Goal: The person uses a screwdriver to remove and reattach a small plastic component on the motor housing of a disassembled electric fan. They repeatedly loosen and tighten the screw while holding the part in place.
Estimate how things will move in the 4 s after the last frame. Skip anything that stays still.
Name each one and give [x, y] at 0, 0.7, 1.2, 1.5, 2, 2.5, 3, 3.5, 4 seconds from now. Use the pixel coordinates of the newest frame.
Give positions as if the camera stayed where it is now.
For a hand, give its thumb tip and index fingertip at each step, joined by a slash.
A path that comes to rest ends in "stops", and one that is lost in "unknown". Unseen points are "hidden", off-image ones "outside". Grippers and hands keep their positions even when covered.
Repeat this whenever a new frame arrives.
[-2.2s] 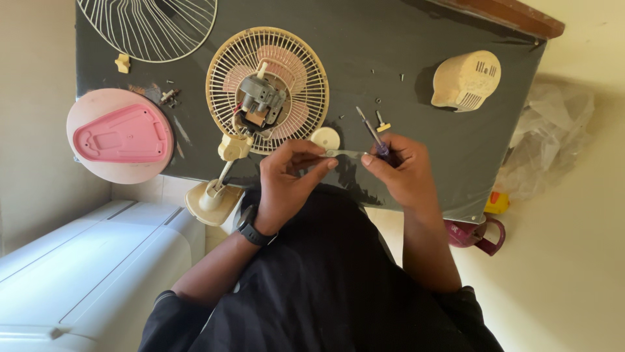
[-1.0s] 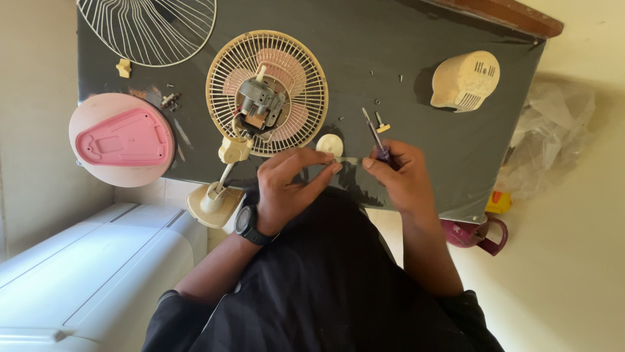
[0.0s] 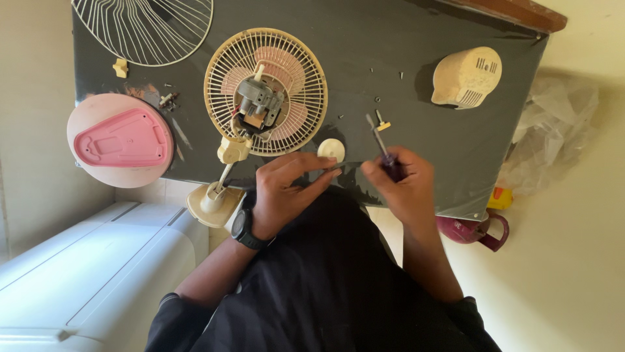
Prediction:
purple-handled screwdriver: [384, 151] [375, 169] [347, 163] [343, 166] [341, 168] [345, 162] [351, 160] [357, 158] [360, 160]
right hand: [368, 167]/[376, 166] [365, 177]/[363, 162] [337, 172]/[340, 162] [335, 173]/[339, 164] [338, 176]/[341, 164] [336, 175]/[343, 160] [342, 178]/[343, 162] [348, 178]/[350, 168] [351, 180]/[350, 169]

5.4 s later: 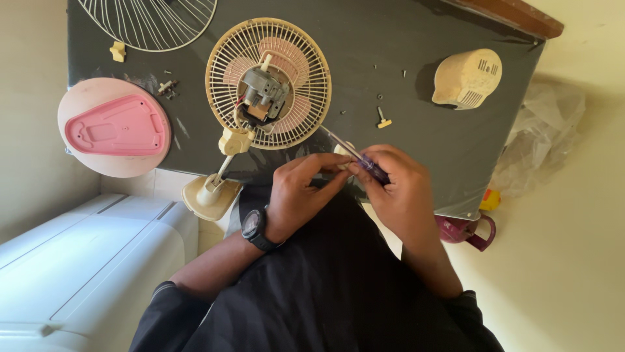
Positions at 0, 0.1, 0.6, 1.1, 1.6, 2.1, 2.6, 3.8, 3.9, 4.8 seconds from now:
purple-handled screwdriver: [358, 157] [356, 159] [346, 163] [358, 161] [355, 159] [357, 162] [362, 168] [354, 168] [356, 171] [404, 152]
left hand: [346, 173]/[344, 158] [346, 173]/[343, 158] [341, 173]/[339, 161] [342, 172]/[339, 160] [343, 175]/[340, 161] [345, 177]/[342, 165] [345, 177]/[340, 167] [346, 177]/[337, 166] [347, 177]/[336, 169] [347, 178]/[336, 163]
right hand: [353, 166]/[361, 157] [351, 164]/[360, 159] [348, 170]/[358, 162] [354, 169]/[361, 159] [346, 169]/[362, 159] [350, 172]/[364, 165] [354, 175]/[363, 164] [347, 175]/[358, 158] [354, 177]/[360, 160] [383, 162]/[398, 136]

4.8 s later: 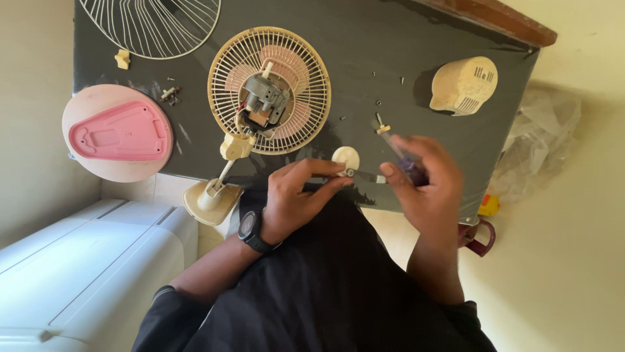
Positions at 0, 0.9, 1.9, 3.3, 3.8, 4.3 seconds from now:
purple-handled screwdriver: [402, 156] [387, 170] [391, 166] [372, 202] [372, 201] [377, 200]
cream plastic gear with metal link arm: [346, 159] [351, 164] [348, 167] [311, 148] stops
left hand: [346, 183]/[336, 167] [342, 182]/[336, 142] [345, 177]/[335, 168] [312, 162]/[294, 157] stops
right hand: [382, 166]/[396, 141] [374, 182]/[376, 176] [376, 180]/[386, 168] [377, 215]/[384, 195] [375, 214]/[381, 192] [382, 211]/[394, 199]

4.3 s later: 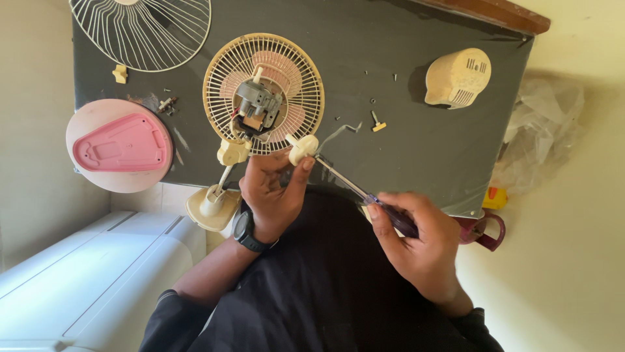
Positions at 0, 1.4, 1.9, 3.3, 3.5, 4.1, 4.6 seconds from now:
purple-handled screwdriver: [367, 198] [371, 195] [381, 199] [367, 201] [369, 202] [370, 195] [373, 192]
cream plastic gear with metal link arm: [304, 150] [302, 160] [305, 153] [305, 159] [306, 163] [305, 162] [309, 157]
left hand: [307, 163]/[288, 159] [310, 167]/[282, 170] [308, 168]/[288, 163] [313, 167]/[286, 169] stops
right hand: [372, 208]/[384, 195] [378, 208]/[387, 191] [384, 206]/[400, 194] [369, 212]/[382, 199] [370, 215]/[385, 199] [375, 201]/[385, 199] [372, 203]/[387, 185]

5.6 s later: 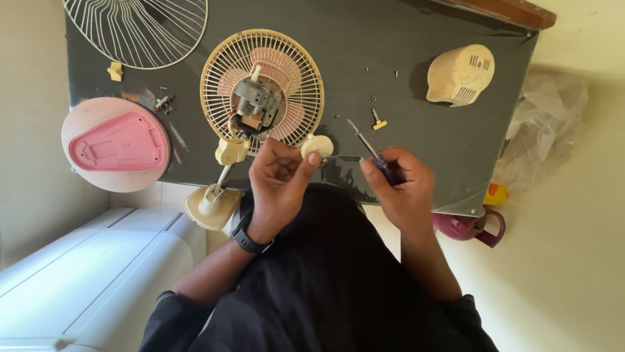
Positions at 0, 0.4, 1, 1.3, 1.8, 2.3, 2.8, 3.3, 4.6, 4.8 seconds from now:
purple-handled screwdriver: [374, 154] [371, 153] [385, 175] [369, 186] [364, 191] [362, 194] [366, 194] [371, 196] [352, 174] [364, 165]
cream plastic gear with metal link arm: [317, 149] [318, 149] [312, 141] [305, 139] [303, 143] [301, 143] [306, 149] [309, 150] stops
left hand: [313, 156]/[300, 156] [315, 157]/[303, 156] [309, 149]/[300, 145] [305, 147]/[292, 144] [304, 151]/[288, 146] [303, 151]/[287, 147] [311, 157]/[295, 153] [314, 161]/[297, 156] [313, 158]/[302, 152] [312, 158]/[301, 152]
right hand: [366, 164]/[372, 166] [364, 164]/[371, 164] [390, 191]/[398, 174] [372, 204]/[379, 181] [368, 205]/[379, 188] [368, 207]/[376, 192] [371, 205]/[380, 194] [374, 205]/[383, 196] [341, 184]/[355, 189] [349, 175]/[355, 182]

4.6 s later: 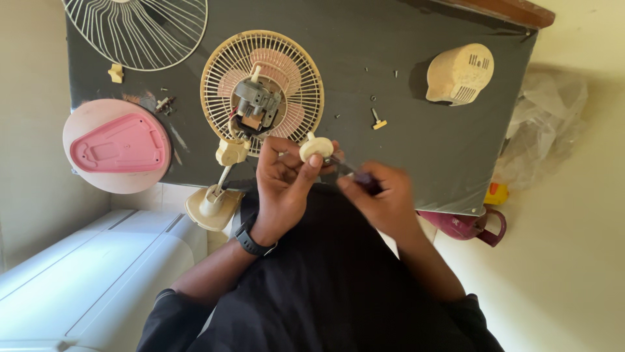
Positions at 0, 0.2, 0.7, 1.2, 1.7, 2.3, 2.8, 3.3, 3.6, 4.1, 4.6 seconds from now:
purple-handled screwdriver: [353, 173] [365, 164] [376, 165] [422, 160] [377, 207] [410, 159] [426, 175] [401, 199] [405, 171] [379, 165] [368, 158]
cream plastic gear with metal link arm: [316, 150] [314, 149] [319, 154] [315, 158] [309, 164] [325, 199] [331, 187] [333, 180] [326, 172] [322, 161] [315, 183]
left hand: [315, 157]/[303, 151] [313, 157]/[302, 151] [327, 165]/[310, 142] [322, 165]/[308, 153] [316, 171]/[297, 160] [331, 203]/[311, 193] [338, 196]/[327, 184] [341, 187]/[337, 173] [329, 176]/[330, 164] [320, 167]/[317, 153] [317, 188]/[317, 179]
right hand: [343, 183]/[356, 188] [350, 174]/[356, 181] [357, 170]/[369, 183] [426, 177]/[425, 162] [388, 220]/[398, 207] [406, 188]/[400, 150] [388, 188]/[396, 176] [378, 196]/[389, 186] [374, 177]/[386, 171] [363, 172]/[366, 175] [358, 166]/[358, 168]

